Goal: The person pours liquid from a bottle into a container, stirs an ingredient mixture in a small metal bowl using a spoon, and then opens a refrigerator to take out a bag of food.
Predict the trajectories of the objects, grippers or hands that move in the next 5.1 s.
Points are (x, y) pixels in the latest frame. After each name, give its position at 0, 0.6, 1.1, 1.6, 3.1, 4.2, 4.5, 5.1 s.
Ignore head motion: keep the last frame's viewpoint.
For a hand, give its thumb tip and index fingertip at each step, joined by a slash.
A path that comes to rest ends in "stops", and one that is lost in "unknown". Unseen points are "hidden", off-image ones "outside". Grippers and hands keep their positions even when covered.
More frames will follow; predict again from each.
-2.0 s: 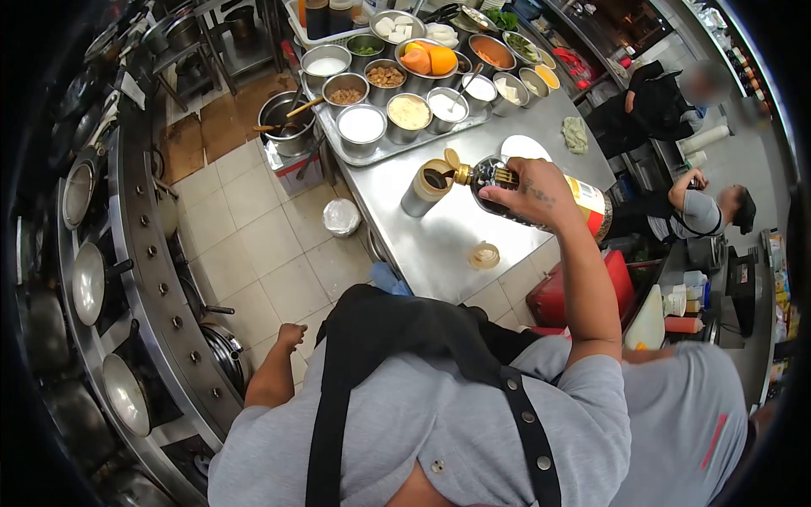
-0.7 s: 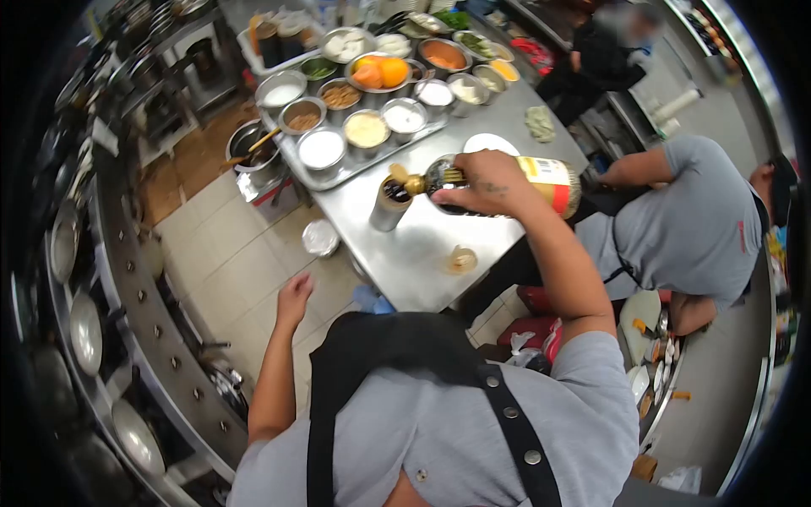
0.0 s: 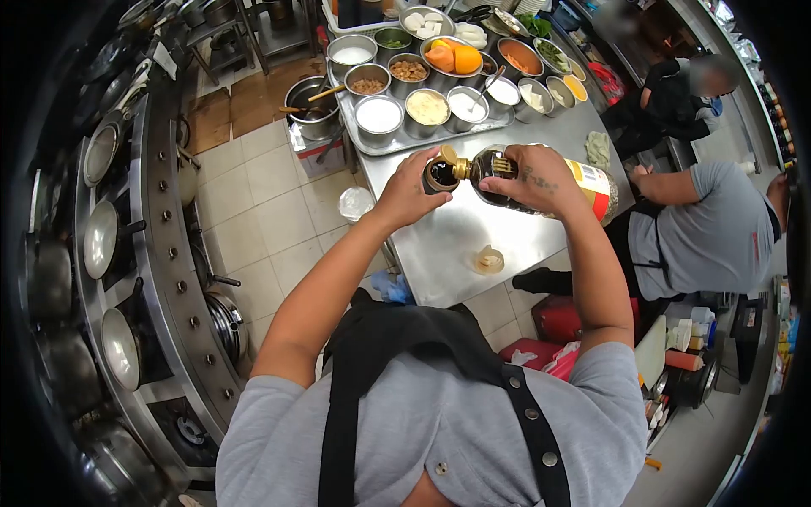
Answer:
large sauce bottle with yellow and red label: (545, 181) (533, 188) (516, 186) (502, 153) (507, 151) (501, 141) stops
translucent squeeze bottle cap: (488, 261) (488, 261) (488, 261) (488, 261) (488, 261) (494, 159) (450, 174) (445, 175)
left hand: (449, 197)/(438, 149) (452, 197)/(440, 152) (449, 196)/(436, 155) (448, 202)/(435, 165) (444, 203)/(429, 161) (447, 205)/(427, 162) (451, 202)/(436, 160) (450, 207)/(441, 163)
right hand: (485, 188)/(513, 172) (494, 194)/(513, 181) (531, 171)/(529, 174) (517, 182)/(541, 164) (515, 158)/(540, 104) (494, 151)/(494, 146) (443, 194)/(463, 160) (435, 195)/(464, 149)

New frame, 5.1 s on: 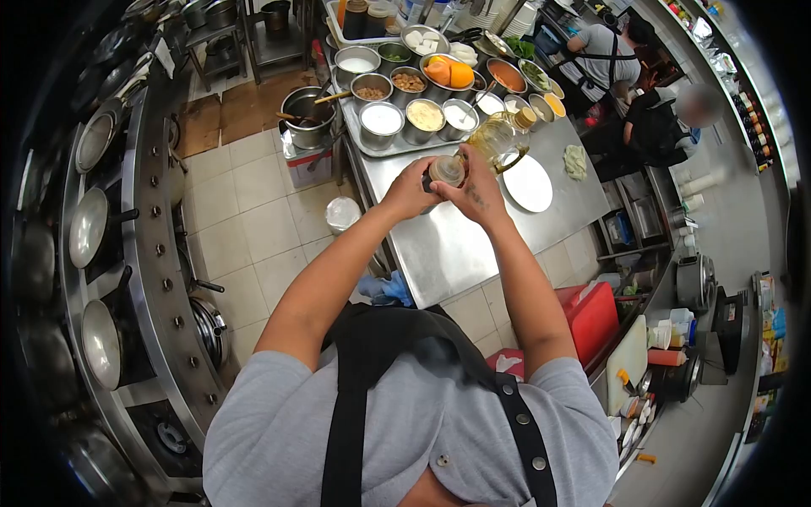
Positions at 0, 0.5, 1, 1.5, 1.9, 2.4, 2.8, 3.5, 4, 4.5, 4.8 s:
squeeze bottle of dark sauce: (436, 180) (436, 180) (430, 187) (431, 183) (430, 187) (432, 193) (398, 193) (274, 147) (303, 100) (347, 61) (351, 27)
translucent squeeze bottle cap: (446, 171) (447, 171) (444, 171) (451, 174) (445, 175) (441, 179) (403, 174) (266, 104) (302, 60) (347, 37) (353, 11)
left hand: (450, 199)/(441, 162) (449, 200)/(442, 162) (446, 201)/(433, 162) (445, 202)/(433, 163) (442, 202)/(432, 161) (443, 211)/(440, 172) (391, 219)/(408, 184) (277, 162)/(303, 120) (306, 110)/(323, 77) (342, 72)/(360, 47) (349, 30)/(356, 13)
right hand: (437, 187)/(463, 149) (443, 194)/(461, 161) (432, 178)/(457, 161) (442, 194)/(439, 151) (440, 187)/(438, 141) (425, 191)/(456, 167) (376, 187)/(417, 153) (246, 133)/(257, 98) (279, 83)/(290, 59) (323, 42)/(349, 30) (335, 10)/(361, 5)

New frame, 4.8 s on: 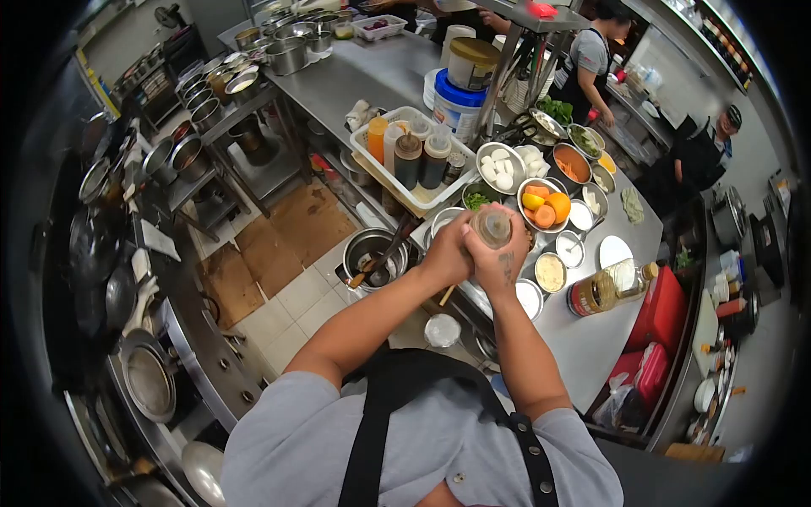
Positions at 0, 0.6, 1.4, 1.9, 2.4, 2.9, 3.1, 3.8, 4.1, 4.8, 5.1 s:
large sauce bottle with yellow and red label: (610, 288) (610, 288) (612, 285) (633, 268) (356, 54) (403, 63) (422, 79) stops
squeeze bottle of dark sauce: (487, 241) (425, 170) stops
translucent squeeze bottle cap: (493, 227) (429, 160) stops
metal cup of white granules: (568, 250) (568, 250) (568, 250) (568, 250) (568, 250) (568, 250) (568, 250) (568, 250) (568, 250) (570, 251) (601, 255)
left hand: (488, 247)/(485, 218) (447, 180)/(421, 152) (349, 229)/(336, 223) (333, 386)/(333, 382) (279, 285)/(278, 287) (263, 320)/(262, 324) (259, 317)/(259, 320) (288, 265)/(290, 269) (312, 256)/(313, 257) (328, 381)/(328, 384) (335, 383)/(335, 386)
right hand: (464, 228)/(491, 207) (626, 302)/(644, 305) (615, 294)/(638, 284) (639, 275)/(652, 264) (361, 31)/(385, 37) (403, 61)/(413, 64) (417, 77)/(423, 84) (412, 164)/(432, 153) (563, 304)/(563, 310) (578, 260)/(576, 266) (607, 265)/(605, 272)

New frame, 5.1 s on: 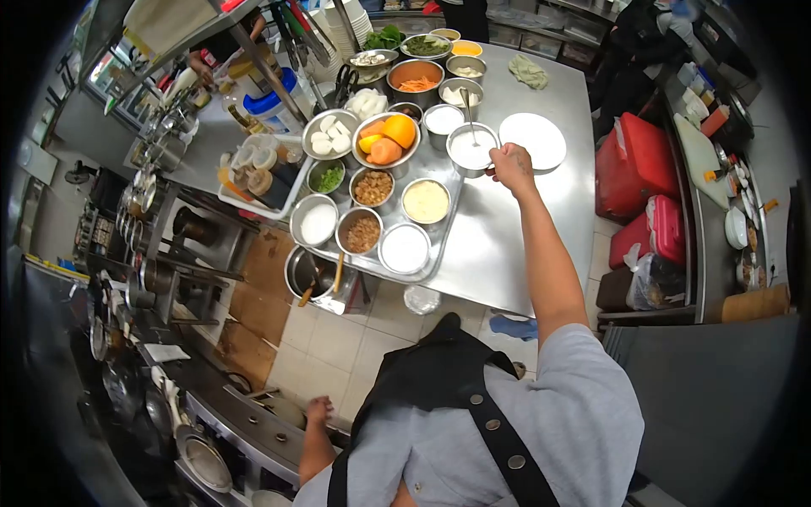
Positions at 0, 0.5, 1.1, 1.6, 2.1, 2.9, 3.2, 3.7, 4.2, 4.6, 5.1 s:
metal cup of white granules: (473, 148) (520, 226) (520, 220) (517, 221) (526, 227) stops
metal spoon: (469, 117) (469, 117) (517, 209) (528, 202) (542, 215) (544, 211) (551, 212) (551, 231) (534, 207) (519, 215) (526, 228)
left hand: (325, 394)/(328, 397) (398, 381)/(394, 375) (504, 228)/(491, 224) (495, 221)/(489, 224) (503, 225)/(500, 230) (514, 234)/(508, 240) (518, 237)/(513, 242) (529, 238)/(526, 244) (505, 226)/(496, 217) stops
right hand: (492, 154)/(496, 162) (536, 212)/(551, 197) (535, 200)/(533, 202) (566, 201)/(557, 200) (570, 219)/(561, 215) (577, 223)/(571, 217) (576, 226)/(572, 219) (577, 246)/(574, 240) (556, 210)/(547, 207) (549, 226)/(539, 221) (555, 234)/(547, 232)

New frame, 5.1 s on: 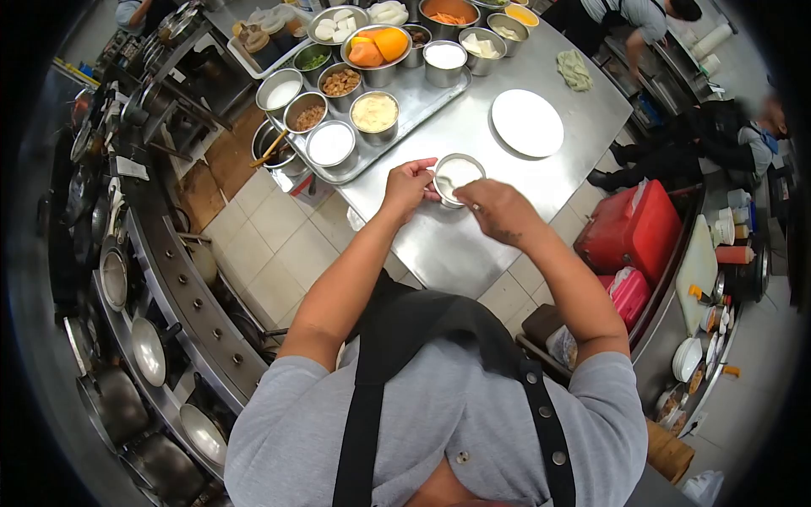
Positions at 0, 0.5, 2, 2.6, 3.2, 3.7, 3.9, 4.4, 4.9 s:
metal spoon: (452, 186) (478, 182) (489, 179) (489, 187) (469, 203) (468, 204) (483, 204) (476, 162) (481, 191)
left hand: (434, 171)/(436, 163) (436, 179)/(435, 174) (448, 196)/(439, 194) (451, 197)/(442, 198) (451, 202)/(446, 203) (447, 198)/(439, 195) (449, 201)/(440, 198) (443, 204)/(439, 203) (441, 182)/(432, 181)
right hand: (467, 202)/(457, 194) (493, 203)/(485, 190) (507, 206)/(498, 192) (497, 204)/(496, 196) (482, 228)/(480, 220) (481, 231)/(477, 222) (503, 224)/(500, 217) (479, 149)/(481, 156) (484, 208)/(481, 199)

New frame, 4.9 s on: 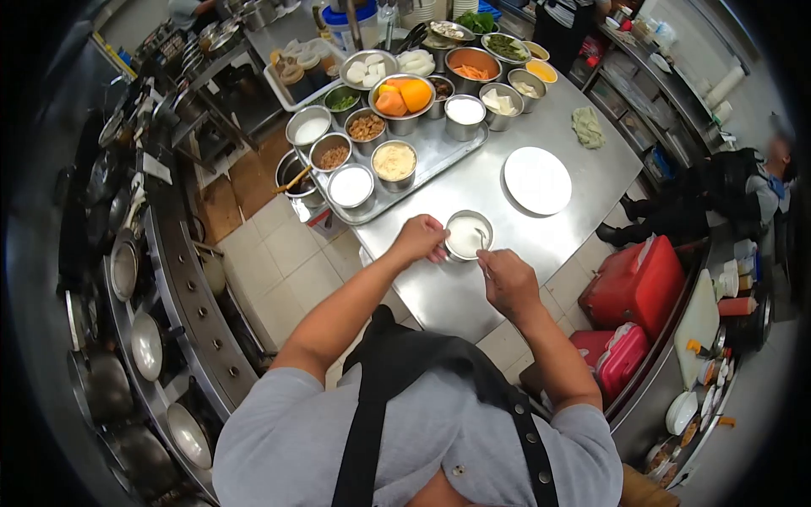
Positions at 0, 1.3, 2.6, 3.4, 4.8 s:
metal cup of white granules: (468, 236) (436, 138) stops
metal spoon: (483, 247) (527, 260) (521, 269) (497, 261) (459, 259)
metal cup of yellow powder: (394, 165) (394, 165) (406, 165) (448, 254) (446, 255)
left hand: (449, 235)/(440, 232) (444, 148)/(437, 151) (402, 175)/(401, 178) (429, 256)/(425, 256) (457, 282)/(447, 217)
right hand: (484, 263)/(482, 255) (548, 294)/(544, 281) (538, 293)/(531, 283) (513, 278)/(509, 272) (469, 288)/(461, 277)

